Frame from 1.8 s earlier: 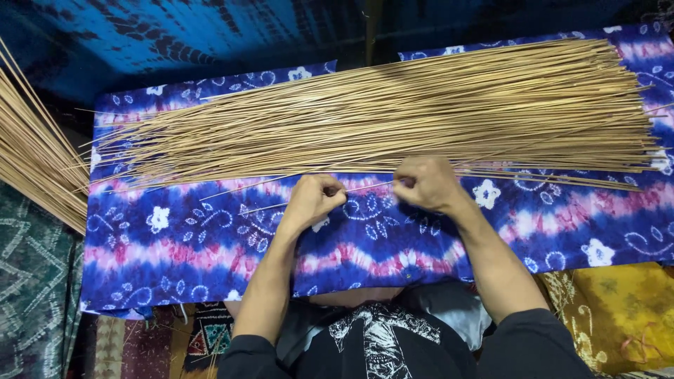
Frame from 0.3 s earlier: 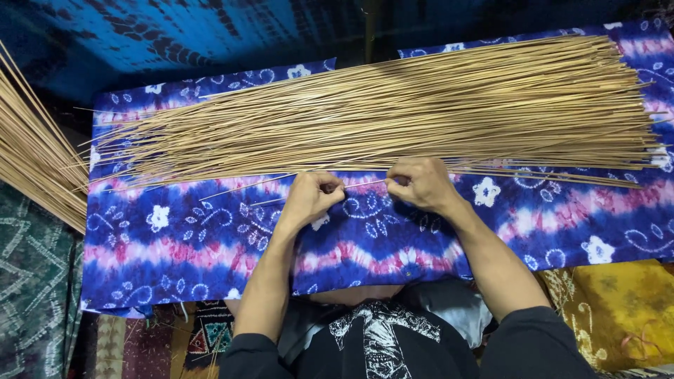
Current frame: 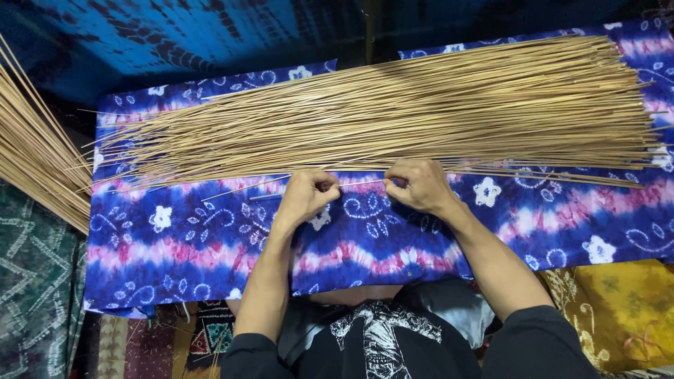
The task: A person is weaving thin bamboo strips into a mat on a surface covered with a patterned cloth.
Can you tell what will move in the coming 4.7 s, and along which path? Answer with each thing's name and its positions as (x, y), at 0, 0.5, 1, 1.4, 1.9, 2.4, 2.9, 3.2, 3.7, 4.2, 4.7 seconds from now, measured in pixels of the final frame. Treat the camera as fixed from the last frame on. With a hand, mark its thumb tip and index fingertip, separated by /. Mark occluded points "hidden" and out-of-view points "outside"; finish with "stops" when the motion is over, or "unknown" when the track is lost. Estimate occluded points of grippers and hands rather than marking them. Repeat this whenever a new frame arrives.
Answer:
left hand: (339, 190)/(339, 188) (350, 196)/(351, 193) (351, 196)/(349, 194) (335, 193)/(336, 191) (349, 191)/(347, 190) (349, 192)/(346, 190) (345, 187)/(344, 186) (345, 188)/(343, 188) (345, 187)/(343, 189) (362, 191)/(359, 184) (365, 190)/(366, 189)
right hand: (383, 179)/(390, 183) (374, 185)/(379, 188) (372, 188)/(378, 189) (378, 184)/(382, 184) (379, 185)/(379, 184) (379, 187)/(377, 183) (382, 185)/(381, 182) (385, 188)/(384, 182) (389, 188)/(386, 182) (384, 188)/(381, 183) (376, 192)/(376, 188)

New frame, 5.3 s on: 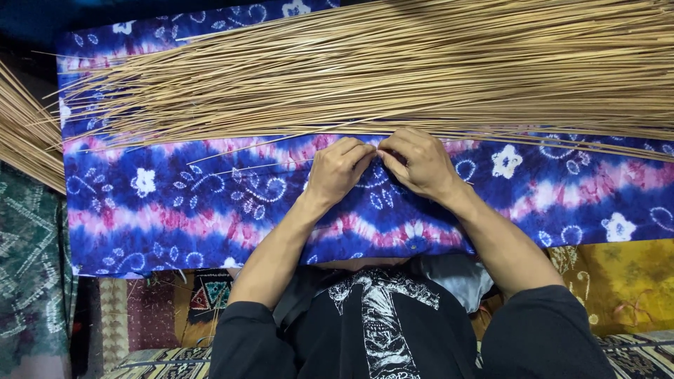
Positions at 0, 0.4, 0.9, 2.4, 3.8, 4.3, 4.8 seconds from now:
right hand: (382, 150)/(381, 149) (386, 149)/(384, 150) (393, 136)/(394, 143) (401, 132)/(401, 134) (389, 155)/(390, 149) (388, 149)/(391, 151) (385, 150)/(394, 145)

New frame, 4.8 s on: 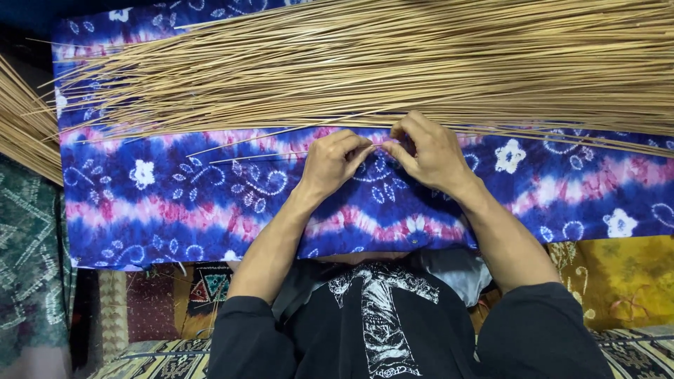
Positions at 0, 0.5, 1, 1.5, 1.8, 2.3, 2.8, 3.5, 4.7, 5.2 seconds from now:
thin bamboo strip: (353, 148) (354, 148) (357, 150) (367, 151) (363, 150) (355, 144) (355, 146) stops
left hand: (368, 147)/(368, 146) (370, 149)/(369, 144) (368, 149)/(369, 148) (363, 150)/(367, 150) (359, 146)/(362, 150) (351, 132)/(354, 131) (365, 146)/(363, 144) (362, 153)/(360, 154) (362, 155)/(362, 147) (363, 150)/(364, 148)
right hand: (386, 143)/(395, 138) (386, 147)/(390, 144) (385, 146)/(390, 146) (382, 145)/(392, 149) (384, 143)/(393, 149) (384, 141)/(389, 141) (384, 144)/(388, 142) stops

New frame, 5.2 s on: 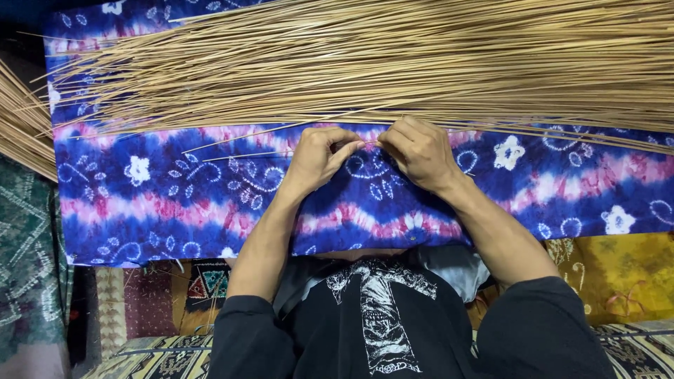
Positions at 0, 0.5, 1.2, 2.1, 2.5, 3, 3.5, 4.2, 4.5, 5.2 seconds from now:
left hand: (360, 145)/(361, 143) (349, 136)/(353, 141) (357, 145)/(353, 133) (346, 137)/(350, 143) (354, 139)/(347, 116) (349, 139)/(350, 137) (346, 130)/(341, 126) (359, 142)/(361, 140) stops

